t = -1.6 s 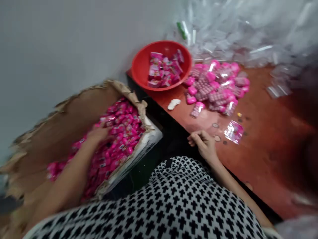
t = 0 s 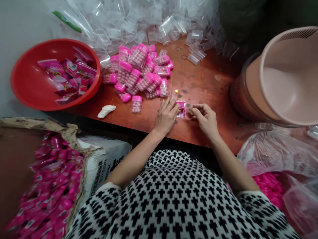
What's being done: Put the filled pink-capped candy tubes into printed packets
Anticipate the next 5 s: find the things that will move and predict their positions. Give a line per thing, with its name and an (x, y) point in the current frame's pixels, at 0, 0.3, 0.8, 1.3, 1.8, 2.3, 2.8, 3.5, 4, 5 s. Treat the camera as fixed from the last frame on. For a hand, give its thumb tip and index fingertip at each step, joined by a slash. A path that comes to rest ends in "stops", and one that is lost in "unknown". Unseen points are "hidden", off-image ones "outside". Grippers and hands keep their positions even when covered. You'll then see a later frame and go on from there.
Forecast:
pink printed packet: (180, 110) (178, 106) (167, 108) (165, 111) (162, 111) (156, 111) (133, 117) (127, 112) (133, 105) (142, 96)
pink-capped candy tube: hidden hidden hidden hidden hidden hidden hidden (143, 114) (151, 117) (157, 114)
left hand: (179, 111)/(181, 105) (181, 111)/(177, 98) (167, 107)/(167, 111) (169, 108)/(167, 111) (166, 106)/(163, 115) (158, 106)/(161, 109) (134, 111)/(137, 119) (122, 105)/(123, 108) (134, 101)/(138, 106) (154, 104)/(152, 110)
right hand: (191, 109)/(193, 108) (180, 104)/(185, 97) (172, 106)/(179, 96) (172, 104)/(176, 97) (171, 101)/(177, 95) (156, 106)/(163, 96) (120, 77)/(132, 73) (139, 114)/(146, 101) (149, 120)/(158, 107) (154, 116)/(165, 102)

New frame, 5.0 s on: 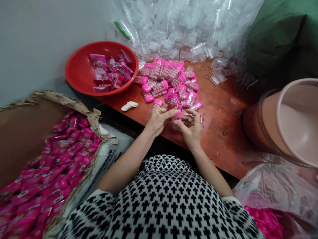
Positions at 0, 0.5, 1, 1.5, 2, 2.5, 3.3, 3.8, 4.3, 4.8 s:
pink printed packet: (172, 103) (175, 102) (171, 100) (174, 101) (176, 105) (171, 104) (168, 110) (169, 115) hidden hidden
left hand: (180, 111)/(174, 116) (181, 112)/(177, 115) (176, 107)/(173, 112) (179, 112)/(175, 116) (184, 115)/(178, 119) (179, 113)/(176, 116) (179, 115)/(178, 118) (182, 124)/(181, 124) unknown
right hand: (175, 121)/(186, 112) (178, 118)/(186, 112) (177, 120)/(181, 115) (176, 121)/(180, 121) (177, 122)/(181, 121) (177, 126)/(178, 121) (174, 130)/(175, 124) (175, 128)/(180, 127) (199, 117)/(197, 120) (214, 120)/(212, 123)

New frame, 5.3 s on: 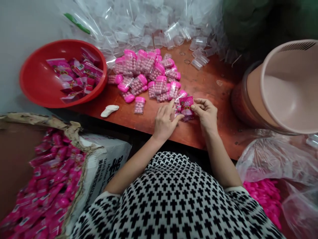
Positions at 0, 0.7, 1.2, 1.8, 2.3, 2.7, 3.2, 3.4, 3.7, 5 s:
pink printed packet: (186, 105) (158, 114) (154, 108) (162, 103) (164, 99) (169, 99) (170, 102) (165, 101) (164, 108) hidden
pink-capped candy tube: (180, 96) (182, 93) (184, 103) (173, 118) (175, 117) (174, 117) (174, 117) (171, 116) (168, 115) hidden
left hand: (183, 114)/(179, 103) (162, 109)/(160, 115) (155, 102)/(155, 106) (165, 103)/(164, 109) (174, 106)/(171, 110) (176, 107)/(171, 114) (180, 111)/(176, 115) (174, 109)/(172, 112) (174, 116)/(173, 117) (185, 113)/(188, 107)
right hand: (190, 105)/(195, 102) (175, 94)/(187, 89) (179, 105)/(182, 105) (170, 122)/(173, 121) (171, 121)/(175, 119) (172, 120)/(175, 121) (172, 117)/(175, 118) (173, 123)/(178, 114) (172, 118)/(177, 116) (190, 106)/(194, 101)

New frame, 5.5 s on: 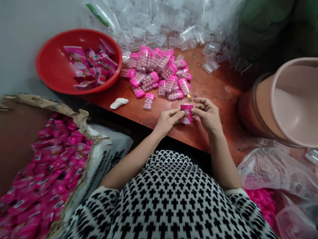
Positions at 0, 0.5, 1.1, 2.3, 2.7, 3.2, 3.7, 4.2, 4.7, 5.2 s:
pink printed packet: (186, 114) (146, 117) (127, 113) (159, 100) (162, 98) (167, 96) (172, 101) (168, 106) hidden hidden
pink-capped candy tube: (149, 101) (149, 101) (159, 108) (168, 116) (168, 113) (170, 114) (172, 116) (169, 114) hidden hidden
left hand: (187, 112)/(185, 111) (152, 117)/(154, 120) (133, 109)/(135, 112) (168, 106)/(165, 111) (171, 105)/(166, 109) (175, 106)/(170, 112) (179, 112)/(176, 117) (176, 115)/(173, 118) (124, 112)/(131, 103) (188, 115)/(189, 110)
right hand: (191, 110)/(195, 102) (154, 102)/(160, 101) (155, 108)/(159, 104) (167, 119)/(174, 109) (168, 118)/(175, 105) (170, 117)/(176, 104) (172, 117)/(179, 102) (173, 118)/(177, 109) (203, 100)/(202, 101) (205, 105)/(204, 106)

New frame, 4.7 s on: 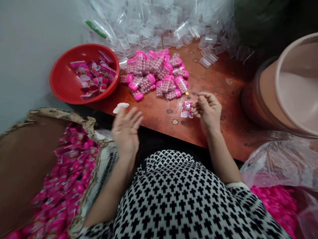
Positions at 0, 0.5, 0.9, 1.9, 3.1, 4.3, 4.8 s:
pink printed packet: (187, 110) (188, 108) (186, 106) (159, 105) (172, 97) hidden hidden
pink-capped candy tube: (181, 84) (181, 84) (181, 84) (178, 107) (177, 112) hidden hidden
left hand: (120, 116)/(128, 107) (188, 112)/(189, 108) (186, 108)/(185, 105) (157, 99)/(157, 103) (179, 104)/(176, 111) (186, 114)/(184, 104) (187, 111)/(189, 106)
right hand: (199, 96)/(199, 97) (202, 101)/(203, 102) (188, 107)/(192, 99) (179, 107)/(180, 111) (178, 114)/(178, 117) (205, 101)/(205, 101) (192, 105)/(197, 101)

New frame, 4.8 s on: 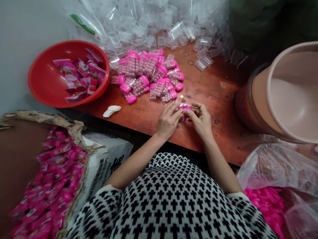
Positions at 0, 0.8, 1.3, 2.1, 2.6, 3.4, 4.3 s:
pink printed packet: (185, 110) (147, 122) (145, 112) (159, 107) (162, 107) (167, 105) (170, 106)
pink-capped candy tube: hidden hidden (164, 123) (170, 120) (169, 121) (170, 120) (173, 121)
left hand: (182, 115)/(185, 110) (150, 114)/(150, 118) (147, 107)/(147, 110) (169, 110)/(168, 115) (172, 110)/(170, 114) (175, 112)/(172, 112) (173, 112)/(172, 117)
right hand: (187, 110)/(192, 106) (151, 86)/(162, 79) (163, 124)/(165, 117) (169, 125)/(178, 110) (168, 124)/(179, 109) (170, 122)/(181, 110) (173, 122)/(183, 110)

